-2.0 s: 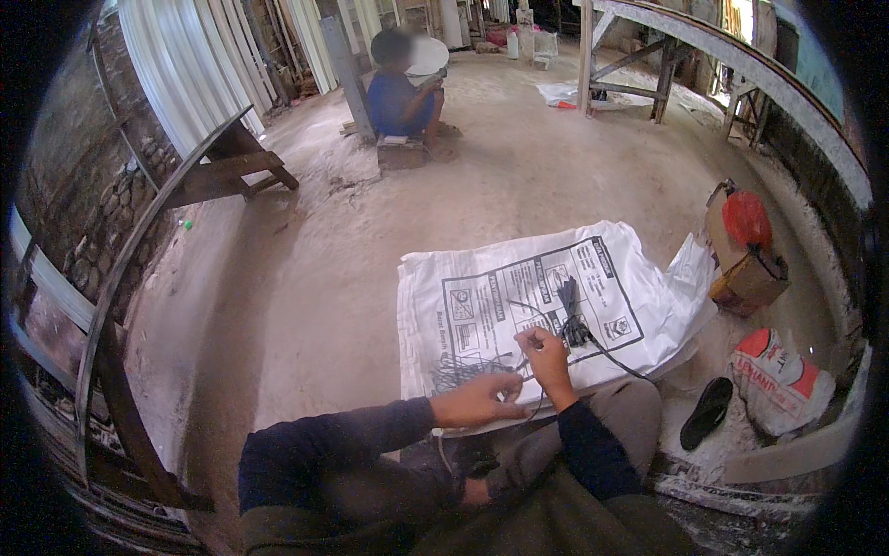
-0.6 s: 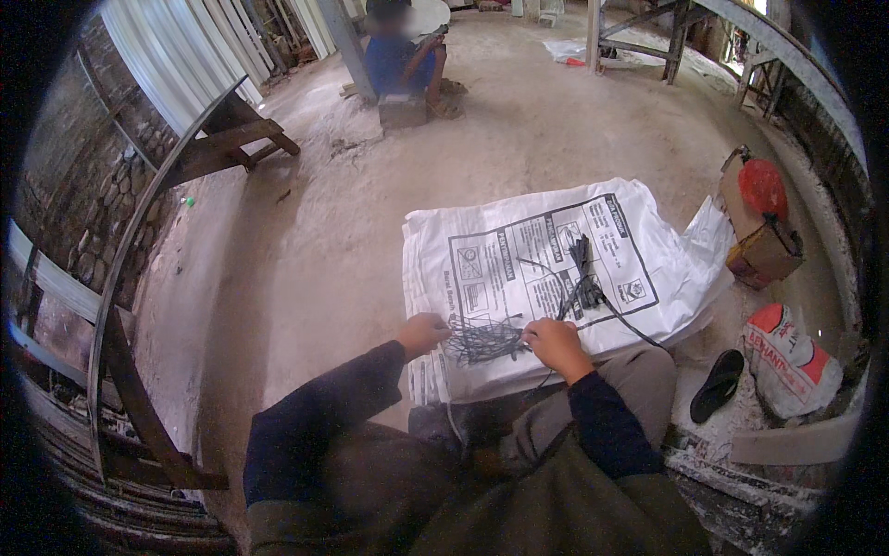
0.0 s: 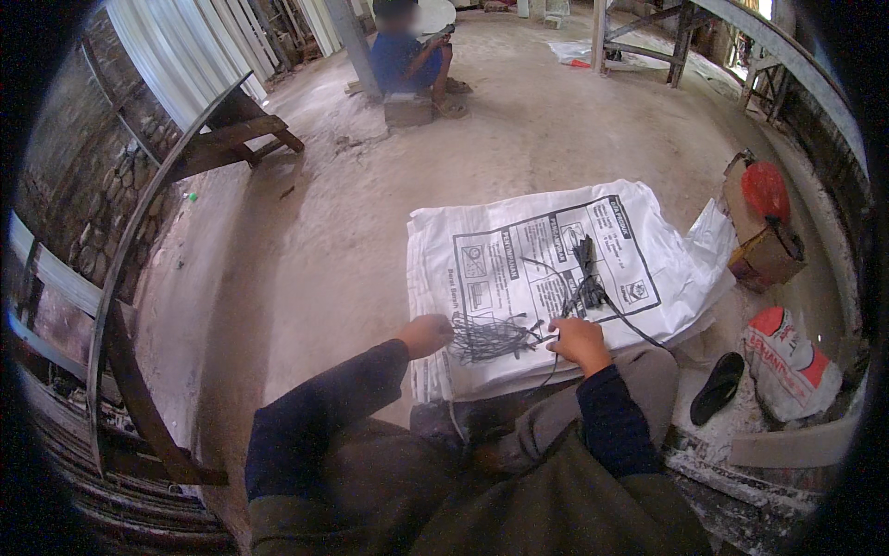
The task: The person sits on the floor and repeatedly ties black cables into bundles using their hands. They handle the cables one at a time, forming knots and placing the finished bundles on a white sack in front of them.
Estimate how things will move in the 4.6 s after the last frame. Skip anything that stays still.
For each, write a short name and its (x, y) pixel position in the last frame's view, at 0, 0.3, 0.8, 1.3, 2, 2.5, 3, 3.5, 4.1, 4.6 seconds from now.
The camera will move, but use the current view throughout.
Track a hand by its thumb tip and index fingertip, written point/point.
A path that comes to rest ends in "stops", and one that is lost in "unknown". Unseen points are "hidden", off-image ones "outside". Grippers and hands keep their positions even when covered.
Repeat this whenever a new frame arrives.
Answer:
thin black cable: (561, 322) (554, 319) (521, 323) (556, 302) (564, 242) (516, 321) (516, 322) (516, 320) (498, 318) (500, 319)
left hand: (450, 338)/(446, 334) (460, 333)/(470, 309) (471, 315)/(476, 309) (453, 285)/(456, 283) (463, 306)/(462, 306) (502, 336)/(503, 331) (503, 342)/(506, 332) (505, 332)/(503, 334) (495, 320)/(493, 325) (496, 315)/(495, 315)
right hand: (549, 347)/(553, 332) (550, 332)/(553, 328) (526, 336)/(524, 320) (589, 306)/(592, 312) (624, 284)/(619, 268) (510, 331)/(511, 327) (517, 324)/(515, 321) (512, 331)/(519, 324) (504, 339)/(500, 330) (503, 339)/(500, 335)

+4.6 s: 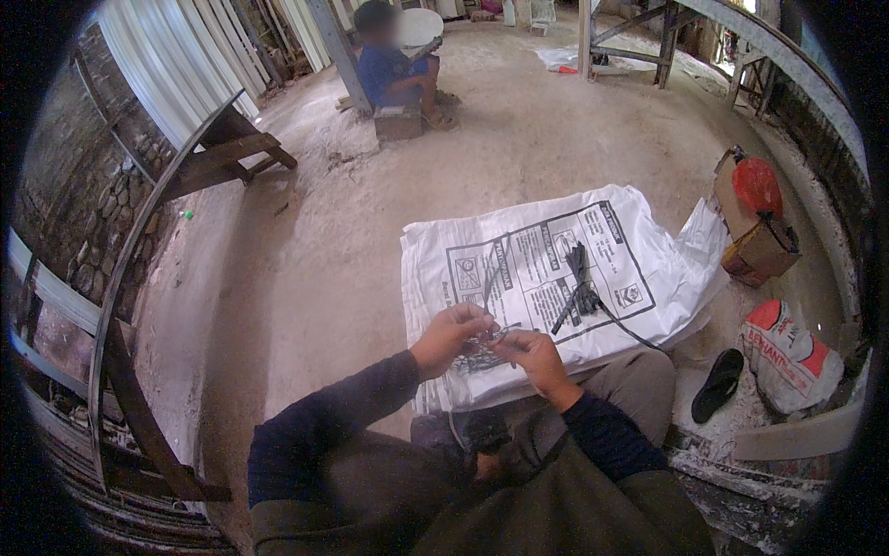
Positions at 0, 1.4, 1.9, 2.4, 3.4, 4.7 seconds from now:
thin black cable: (490, 331) (508, 337) (506, 337) stops
left hand: (490, 326)/(489, 326) (502, 348)/(502, 321) (502, 342)/(499, 313) (500, 336)/(489, 314) (501, 338)/(497, 331) (487, 340)/(488, 334)
right hand: (498, 349)/(495, 345) (512, 334)/(511, 331) (510, 341)/(507, 332) (510, 339)/(512, 335) (511, 337)/(506, 335) (505, 347)/(507, 334)

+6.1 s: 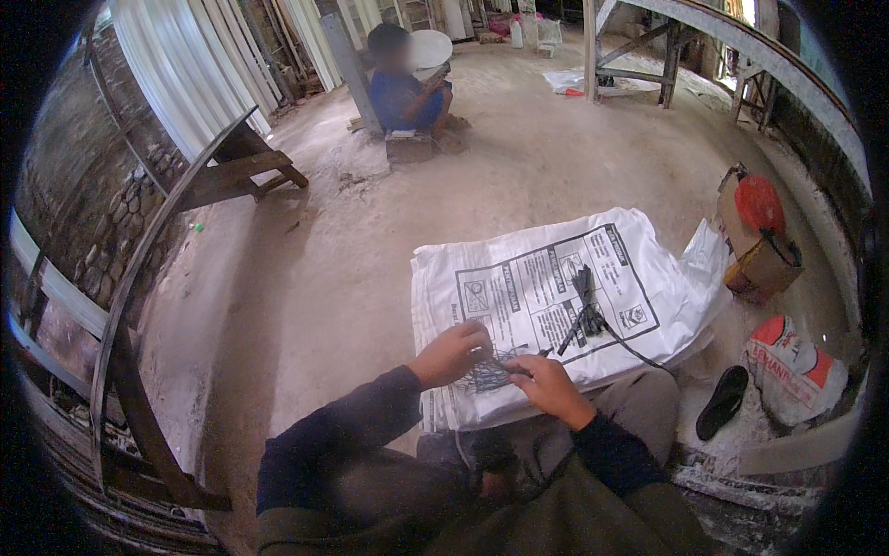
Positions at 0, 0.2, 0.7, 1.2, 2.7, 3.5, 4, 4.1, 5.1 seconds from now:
thin black cable: (501, 364) (509, 367) (517, 353) (505, 351) (497, 354) (531, 351) (495, 355) (490, 358) (515, 343)
left hand: (481, 361)/(488, 347) (501, 368)/(498, 320) (485, 365)/(485, 361) (476, 350)/(476, 346) (470, 340)/(462, 337) (497, 378)/(496, 377) (465, 330)/(461, 332) (465, 332)/(461, 334) (480, 357)/(470, 359)
right hand: (511, 376)/(511, 368) (512, 374)/(512, 364) (528, 352)/(532, 349) (526, 359)/(523, 353) (519, 378)/(514, 373) (557, 340)/(556, 330) (520, 371)/(512, 375) (513, 390)/(502, 385) (546, 340)/(545, 337)

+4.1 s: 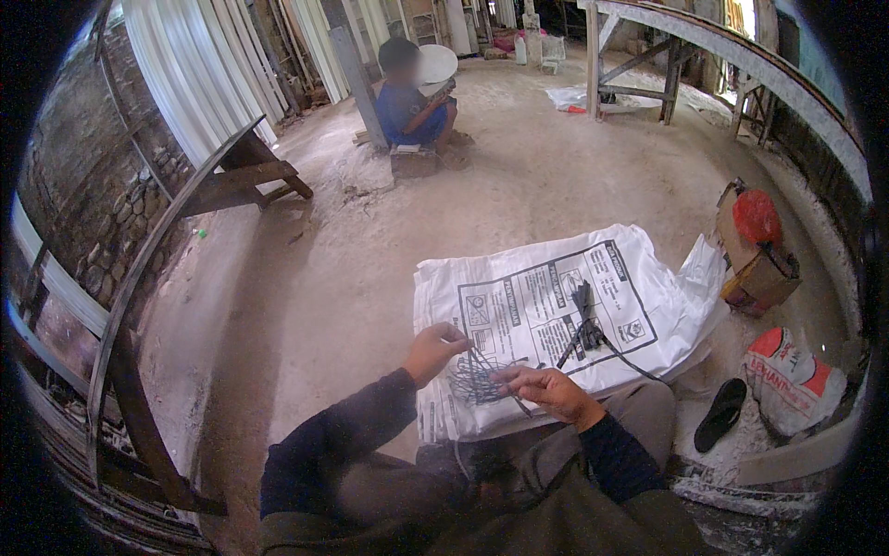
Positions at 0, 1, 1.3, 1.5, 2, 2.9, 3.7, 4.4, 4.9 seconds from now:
thin black cable: (492, 370) (516, 355) (500, 361) (493, 371) (517, 367) (497, 364) (529, 380) (507, 357) (507, 365)
left hand: (467, 343)/(463, 346) (481, 368)/(471, 370) (467, 350)/(456, 353) (470, 354)/(457, 355) (498, 378)/(494, 378) (466, 349)/(459, 353) (508, 406)/(509, 405) (471, 353)/(469, 356) (482, 362)/(477, 364)
right hand: (514, 400)/(503, 395) (546, 352)/(545, 350) (525, 377)/(519, 377) (522, 396)/(509, 389) (526, 375)/(537, 371) (518, 384)/(515, 383) (529, 371)/(537, 366) (531, 369)/(530, 366) (523, 394)/(524, 387)

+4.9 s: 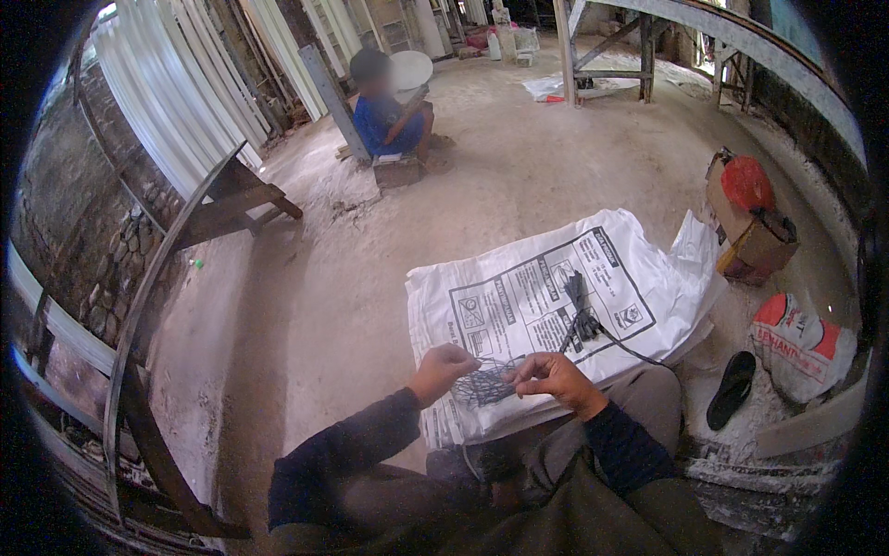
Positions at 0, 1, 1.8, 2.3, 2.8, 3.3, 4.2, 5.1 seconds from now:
thin black cable: (500, 366) (497, 358) (497, 379) (532, 367) (502, 355) (487, 377) (532, 370) (506, 340)
left hand: (475, 365)/(471, 367) (466, 356)/(459, 363) (478, 375)/(467, 373) (516, 413)/(518, 409) (466, 354)/(464, 357) (473, 359)/(464, 358) (521, 398)/(519, 399) (473, 357)/(468, 356)
right hand: (518, 393)/(519, 386) (524, 367)/(523, 364) (506, 406)/(509, 400) (540, 352)/(535, 342) (527, 364)/(526, 361) (500, 416)/(494, 408) (532, 354)/(541, 351) (535, 348)/(539, 344)

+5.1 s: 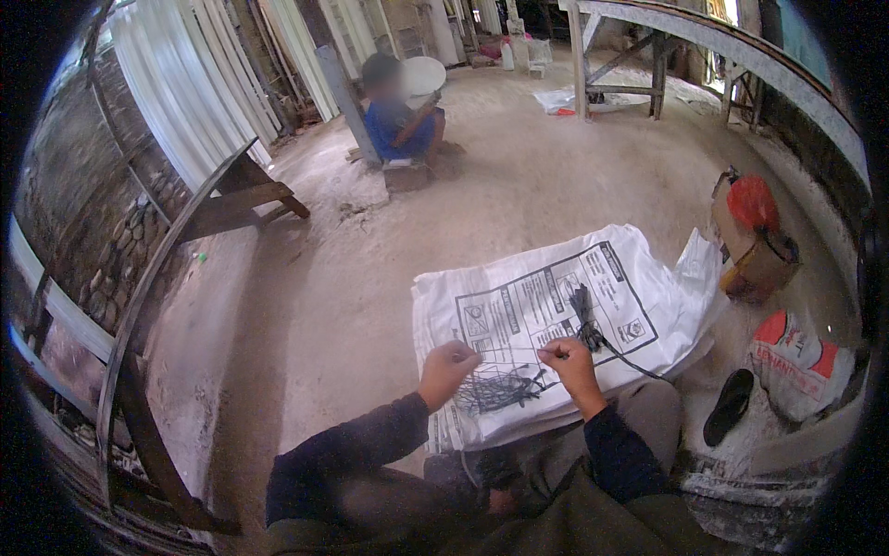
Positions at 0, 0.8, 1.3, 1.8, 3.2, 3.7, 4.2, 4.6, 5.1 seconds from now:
thin black cable: (513, 349) (484, 391) (497, 366) (534, 378) (486, 389) (500, 372) (523, 374) (524, 380) (515, 356)
left hand: (480, 364)/(474, 363) (470, 370)/(464, 365) (482, 375)/(478, 373) (525, 422)/(526, 421) (471, 361)/(463, 358) (483, 373)/(479, 372) (523, 419)/(522, 415) (523, 420)/(522, 418) (482, 372)/(481, 368)
right hand: (540, 358)/(544, 355) (495, 428)/(492, 420) (503, 394)/(509, 389) (529, 365)/(528, 358) (507, 424)/(496, 416) (513, 390)/(519, 385) (531, 362)/(532, 354) (523, 360)/(526, 357) (536, 358)/(540, 354)

